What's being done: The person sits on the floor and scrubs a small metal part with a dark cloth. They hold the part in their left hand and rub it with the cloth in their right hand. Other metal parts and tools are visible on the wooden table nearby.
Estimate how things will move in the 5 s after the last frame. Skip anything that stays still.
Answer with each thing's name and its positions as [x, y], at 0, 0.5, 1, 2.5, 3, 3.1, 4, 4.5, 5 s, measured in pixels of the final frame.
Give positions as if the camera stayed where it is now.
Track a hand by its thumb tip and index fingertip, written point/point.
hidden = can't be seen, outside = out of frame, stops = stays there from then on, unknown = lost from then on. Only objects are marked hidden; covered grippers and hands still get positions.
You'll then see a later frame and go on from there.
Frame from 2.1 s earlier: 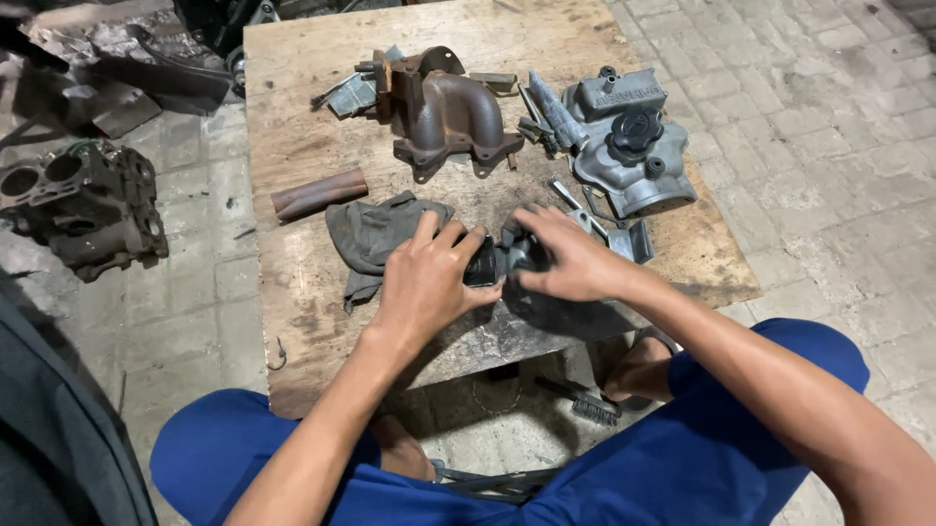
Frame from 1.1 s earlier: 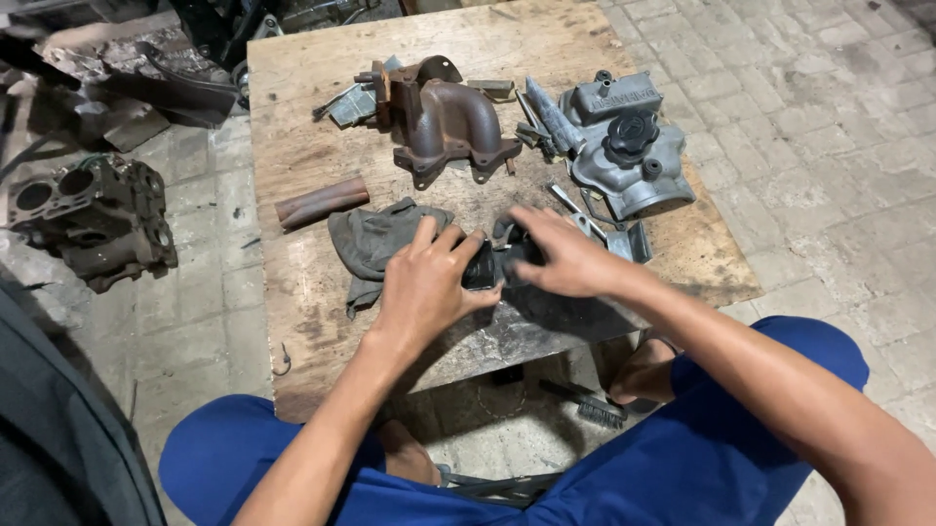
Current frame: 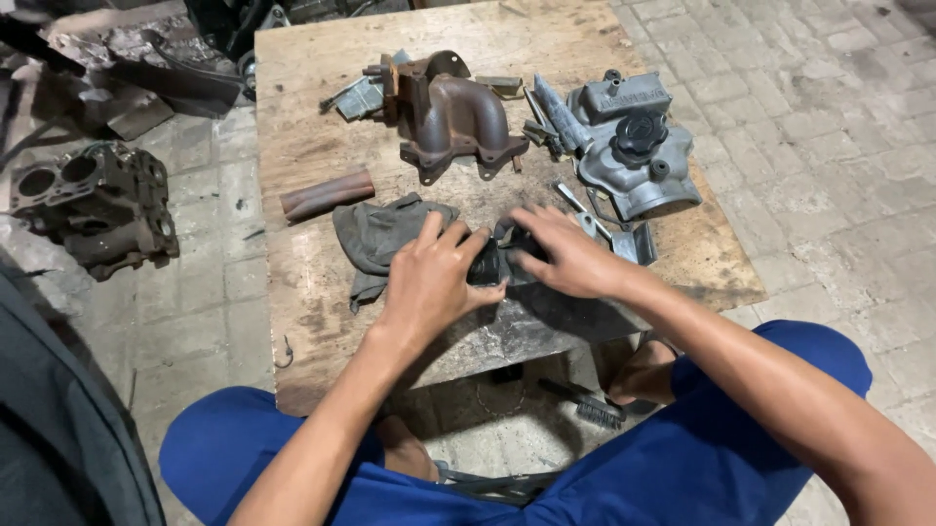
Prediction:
small dark scrubbing cloth: [522, 244] [534, 249] [533, 245] [557, 302] [548, 259] [543, 247] [538, 247] [532, 237] [533, 240]
silver metal bracket with black mount: [505, 264] [508, 263] [514, 263] [528, 254] [519, 260] stops
right hand: [518, 261]/[506, 209] [526, 285]/[510, 213] [546, 286]/[511, 227] [547, 307]/[550, 298] [538, 277]/[539, 260] [538, 277]/[539, 237] [521, 285]/[529, 218] [515, 268]/[527, 213] [523, 275]/[523, 207]

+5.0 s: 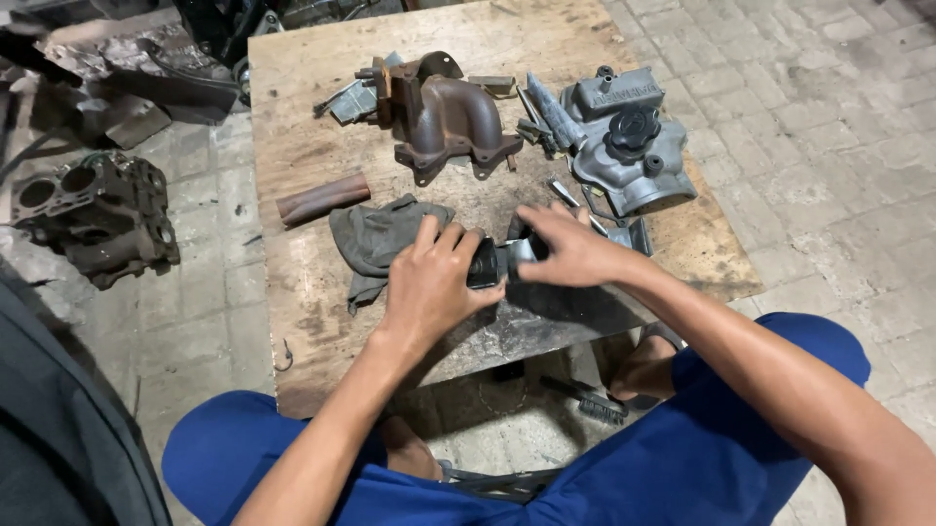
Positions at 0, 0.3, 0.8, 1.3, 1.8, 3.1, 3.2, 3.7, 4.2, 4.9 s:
small dark scrubbing cloth: [528, 240] [523, 235] [528, 243] [525, 240] [522, 238] [543, 229] [551, 249] [538, 264] [532, 269] [524, 260]
right hand: [519, 274]/[517, 208] [517, 264]/[513, 207] [523, 283]/[517, 211] [513, 264]/[513, 210] [520, 259]/[515, 210] [540, 246]/[532, 234] [543, 271]/[533, 258] [543, 279]/[526, 261] [526, 294]/[520, 274] [512, 275]/[507, 251]

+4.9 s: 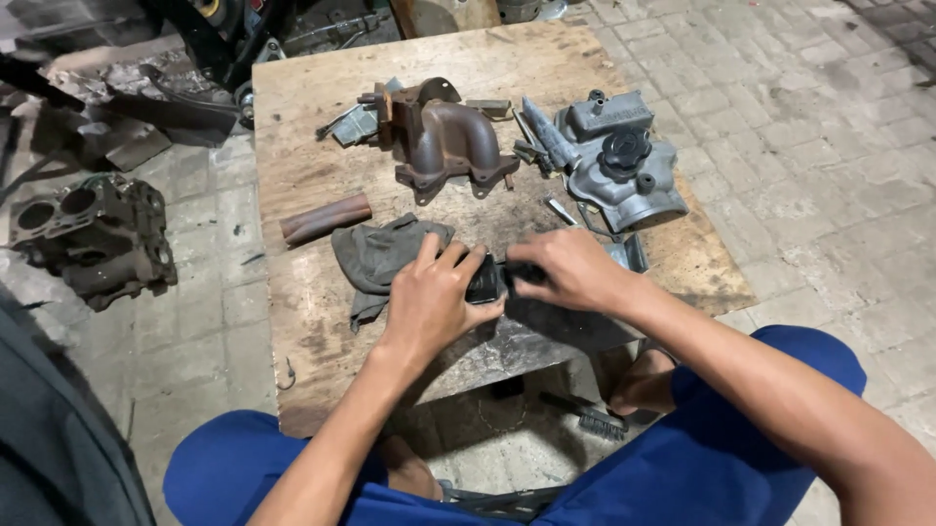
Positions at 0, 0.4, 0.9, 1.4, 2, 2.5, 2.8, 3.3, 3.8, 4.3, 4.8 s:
small dark scrubbing cloth: [525, 273] [525, 267] [526, 268] [529, 281] [564, 244] [543, 268] [533, 252] [526, 255] [557, 271] [549, 251] [554, 244]
silver metal bracket with black mount: [500, 279] [502, 277] [500, 278] [503, 280] [522, 276] [516, 277] [512, 278] [510, 278] [519, 279] stops
right hand: [514, 288]/[508, 265] [521, 278]/[516, 259] [523, 281]/[522, 261] [529, 300]/[525, 281] [561, 263]/[544, 241] [539, 290]/[528, 266] [519, 278]/[522, 244] [521, 274]/[517, 232] [544, 307]/[522, 254] [550, 293]/[529, 237] [558, 255]/[546, 241]

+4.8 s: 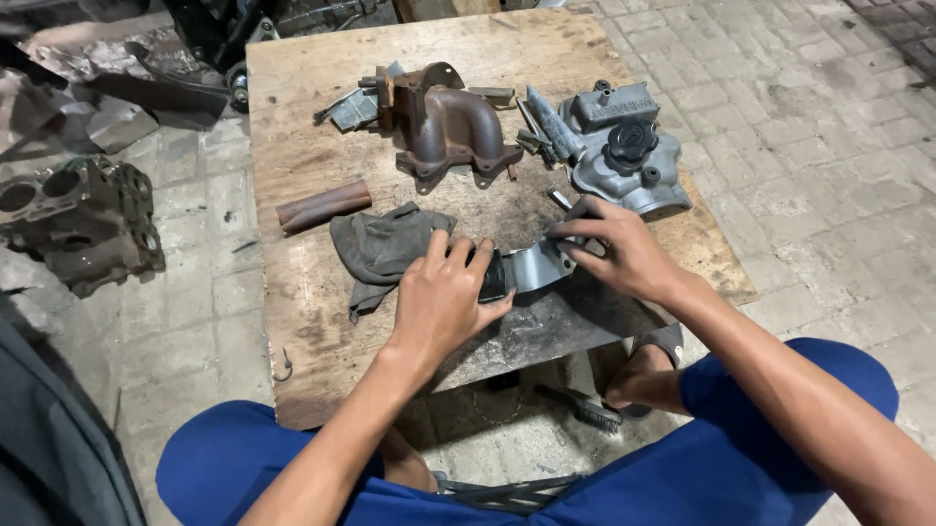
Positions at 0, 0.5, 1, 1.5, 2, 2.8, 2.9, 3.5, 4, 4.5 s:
small dark scrubbing cloth: [560, 240] [551, 255] [536, 257] [531, 263] [544, 238] [544, 239] [547, 237] [529, 229] [523, 230] [524, 234]
right hand: [563, 250]/[552, 236] [542, 272]/[536, 256] [534, 268]/[528, 257] [527, 270]/[524, 259] [540, 256]/[537, 253] [531, 261]/[529, 239] [546, 258]/[534, 244] [516, 261]/[522, 203] [542, 260]/[517, 214] [539, 265]/[515, 223]

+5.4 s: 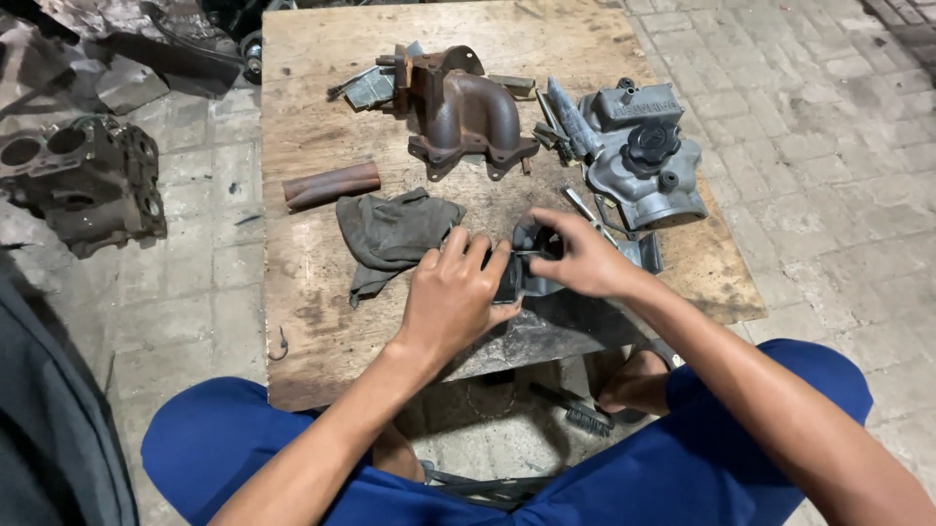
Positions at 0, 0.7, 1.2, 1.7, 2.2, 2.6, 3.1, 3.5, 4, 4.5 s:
small dark scrubbing cloth: [537, 240] [559, 240] [562, 238] [561, 237] [558, 234] [546, 233] [551, 232] [551, 232] [541, 240] [536, 243]
right hand: [539, 267]/[528, 224] [550, 259]/[545, 238] [550, 257]/[557, 249] [537, 254]/[547, 251] [554, 252]/[559, 249] [546, 254]/[543, 225] [548, 254]/[542, 224] [548, 257]/[543, 228] [534, 260]/[534, 230] [527, 261]/[523, 228]

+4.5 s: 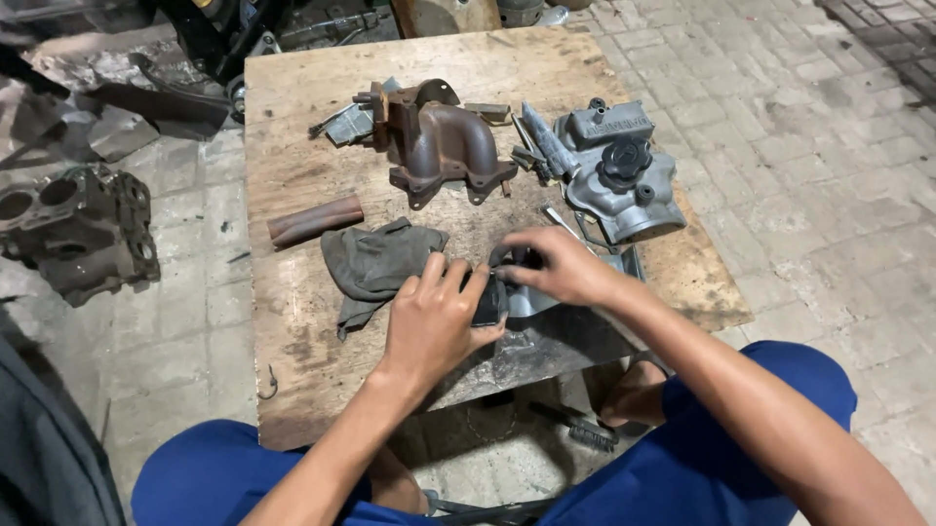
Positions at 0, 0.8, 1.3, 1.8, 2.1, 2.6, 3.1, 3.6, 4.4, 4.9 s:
small dark scrubbing cloth: [516, 260] [541, 237] [535, 254] [525, 253] [523, 249] [518, 253] [523, 246] [539, 249] stops
right hand: [509, 278]/[503, 246] [537, 256]/[527, 232] [529, 279]/[527, 255] [520, 272]/[513, 257] [520, 276]/[509, 251] [513, 273]/[501, 245] [511, 264]/[508, 243] [537, 266]/[527, 255] [533, 270]/[523, 256] [527, 280]/[518, 264]

